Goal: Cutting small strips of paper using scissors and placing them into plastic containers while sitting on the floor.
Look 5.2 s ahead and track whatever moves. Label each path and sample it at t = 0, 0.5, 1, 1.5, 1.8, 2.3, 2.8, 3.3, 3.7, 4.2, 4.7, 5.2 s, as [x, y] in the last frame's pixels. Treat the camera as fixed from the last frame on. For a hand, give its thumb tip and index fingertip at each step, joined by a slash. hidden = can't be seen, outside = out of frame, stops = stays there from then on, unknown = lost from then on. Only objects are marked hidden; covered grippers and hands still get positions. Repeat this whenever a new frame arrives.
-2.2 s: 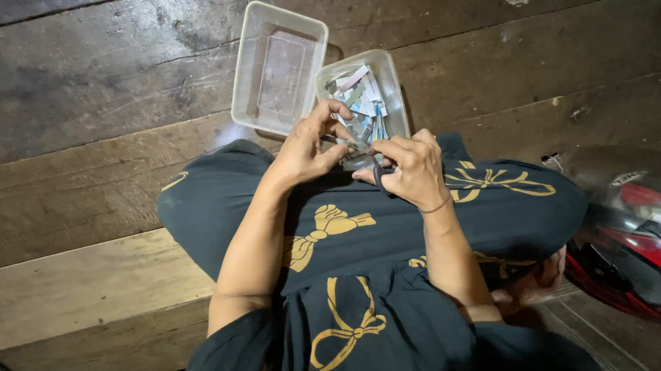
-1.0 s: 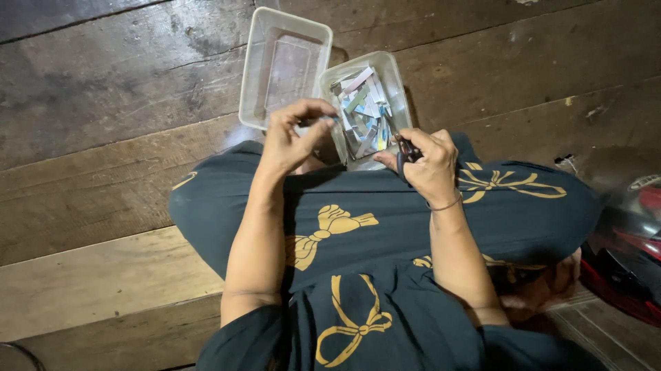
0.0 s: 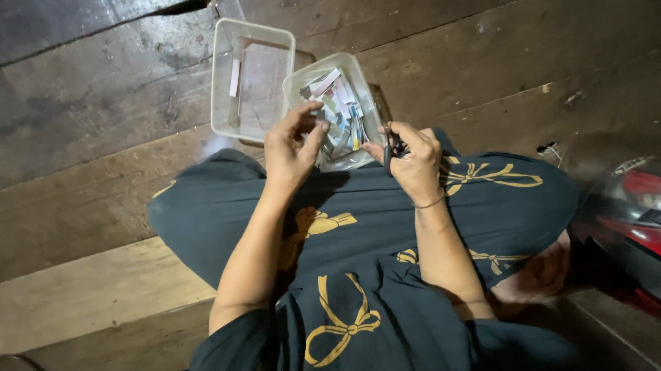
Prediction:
black-handled scissors: [388, 140] [350, 156] [349, 157] [350, 157] [363, 151] [353, 157] [353, 160] [354, 160] [361, 157] [362, 155] [349, 158] [351, 158]
white and grey paper strip: [313, 115] [335, 153] [338, 154] [335, 154] [335, 148] [331, 150] [328, 155] [329, 154] [343, 144] [330, 139] [338, 151] [339, 152]
left hand: [325, 128]/[321, 106] [341, 157]/[337, 145] [344, 158]/[343, 149] [344, 157]/[343, 150] [339, 152]/[340, 144] [336, 153]/[330, 121] [331, 159]/[323, 130] [332, 159]/[324, 135] [330, 151]/[320, 137] [325, 143]/[322, 131] [336, 154]/[325, 125] [339, 157]/[325, 129]
right hand: [364, 143]/[380, 130] [332, 179]/[349, 157] [333, 181]/[350, 159] [334, 178]/[351, 159] [341, 171]/[356, 154] [338, 180]/[353, 158] [338, 181]/[355, 160] [339, 182]/[354, 160] [342, 183]/[351, 168] [341, 181]/[352, 163] [332, 179]/[350, 158] [335, 178]/[351, 159]

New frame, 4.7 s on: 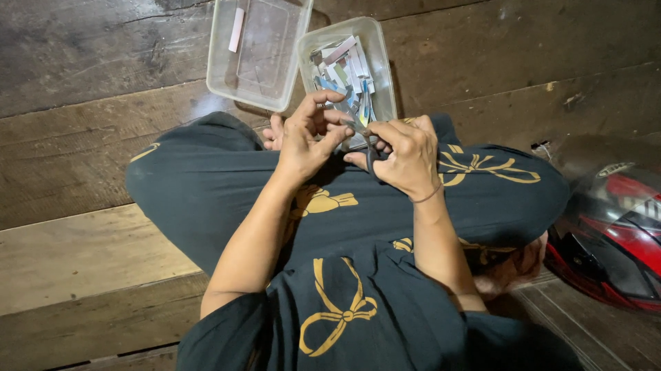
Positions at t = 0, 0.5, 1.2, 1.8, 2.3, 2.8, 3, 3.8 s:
black-handled scissors: [366, 134] [367, 134] [378, 131] [370, 136] [370, 137] [370, 137] [376, 132] [367, 153]
white and grey paper strip: [344, 127] [344, 128] [345, 123] [338, 130] [338, 131] [337, 131] [331, 128] [231, 90]
left hand: [351, 129]/[343, 95] [352, 132]/[342, 100] [352, 128]/[341, 100] [347, 134]/[347, 102] [348, 137]/[346, 109] [349, 137]/[344, 109] [345, 131]/[340, 106] [338, 112]/[339, 100]

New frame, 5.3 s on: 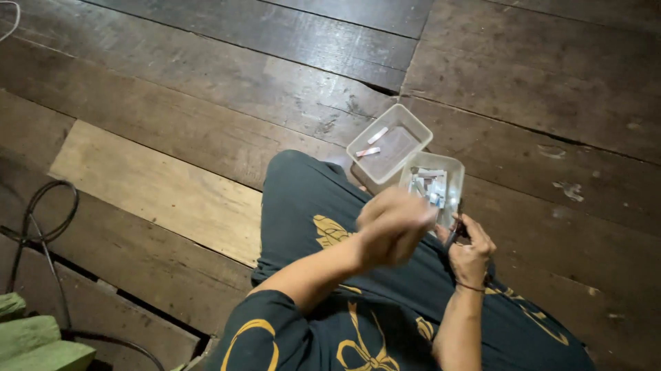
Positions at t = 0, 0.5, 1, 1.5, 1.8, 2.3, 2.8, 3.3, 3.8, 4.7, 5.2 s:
black-handled scissors: [455, 227] [460, 230] [447, 227] [442, 226] [442, 224] [444, 223] [437, 228] [435, 228] [443, 228] [439, 222] [437, 224]
white and blue paper strip: [429, 214] [435, 202] [439, 212] [442, 211] [429, 212] [429, 205] [421, 210] [420, 210] [418, 202] [423, 205] [424, 211]
left hand: [430, 221]/[434, 217] [436, 207]/[438, 197] [437, 213]/[441, 208] [447, 212]/[451, 207] [432, 215]/[433, 212] [432, 211]/[437, 191] [424, 215]/[431, 195] [423, 216]/[428, 197] [419, 206]/[414, 190] [424, 211]/[426, 191] [425, 216]/[425, 196]
right hand: [435, 227]/[455, 215] [438, 232]/[462, 219] [427, 235]/[447, 225] [425, 233]/[443, 224] [425, 231]/[442, 222] [425, 231]/[442, 221] [419, 234]/[438, 224] [418, 236]/[435, 227] [423, 234]/[434, 226] [419, 229]/[438, 220] [419, 229]/[437, 221]

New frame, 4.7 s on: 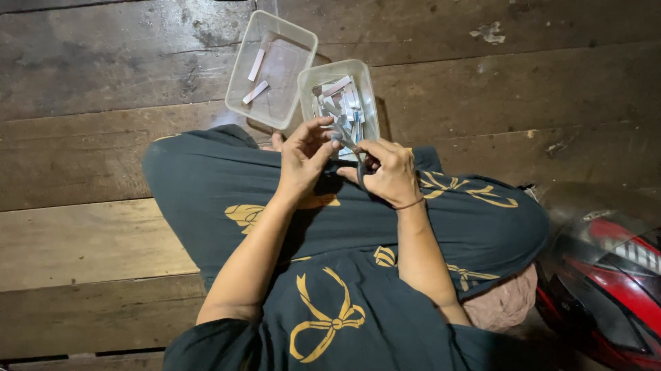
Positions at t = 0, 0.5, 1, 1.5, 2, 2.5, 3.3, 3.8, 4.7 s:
black-handled scissors: [357, 151] [357, 153] [357, 153] [363, 150] [357, 157] [355, 156] [374, 144] [364, 150] [360, 151]
white and blue paper strip: [335, 137] [339, 145] [337, 146] [333, 141] [330, 149] [328, 148] [335, 131] [343, 134] [333, 148]
left hand: [338, 143]/[331, 119] [341, 149]/[331, 127] [341, 149]/[329, 131] [340, 143]/[334, 128] [339, 152]/[330, 128] [337, 155]/[326, 133] [337, 133]/[339, 122] [348, 141]/[339, 117] [345, 147]/[334, 133]
right hand: [339, 169]/[355, 150] [341, 167]/[355, 150] [340, 168]/[356, 153] [344, 167]/[362, 149] [341, 173]/[358, 153] [340, 176]/[357, 155] [351, 156]/[369, 139] [342, 165]/[362, 147] [344, 165]/[361, 147]

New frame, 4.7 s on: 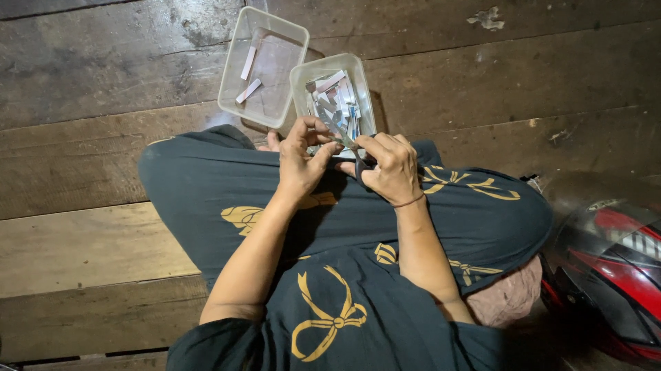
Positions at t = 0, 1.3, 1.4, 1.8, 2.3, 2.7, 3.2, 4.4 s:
black-handled scissors: [355, 148] [355, 149] [355, 148] [380, 140] [378, 142] [371, 138] [368, 138] [361, 144]
white and blue paper strip: [326, 146] [324, 146] [324, 145] [253, 87] [242, 87] stops
left hand: [339, 145]/[327, 131] [340, 143]/[320, 131] [340, 143]/[321, 131] [266, 83]/[261, 69] [346, 106]/[346, 112] [333, 128]/[333, 117] [341, 138]/[334, 118] [345, 136]/[341, 122]
right hand: [339, 163]/[356, 144] [339, 161]/[356, 148] [339, 160]/[355, 147] [354, 150]/[375, 132] [356, 141]/[373, 128] [350, 147]/[368, 133] [349, 150]/[369, 136] [341, 161]/[361, 141]

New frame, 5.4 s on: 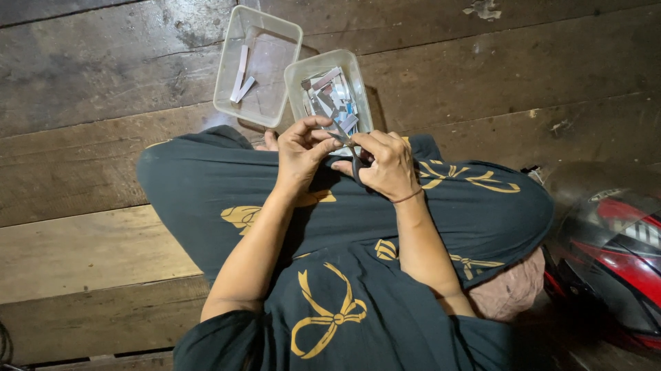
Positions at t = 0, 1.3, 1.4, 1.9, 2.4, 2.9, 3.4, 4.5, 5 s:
grey-blue paper strip: [333, 138] [323, 145] [323, 146] [322, 148] [320, 131] [320, 127] [332, 139] [325, 140] [321, 144]
left hand: [343, 140]/[331, 119] [332, 147]/[324, 116] [335, 151]/[324, 120] [337, 156]/[325, 125] [325, 131]/[316, 120] [326, 129]/[320, 117] [338, 141]/[325, 118] [334, 141]/[324, 119] [333, 148]/[327, 122]

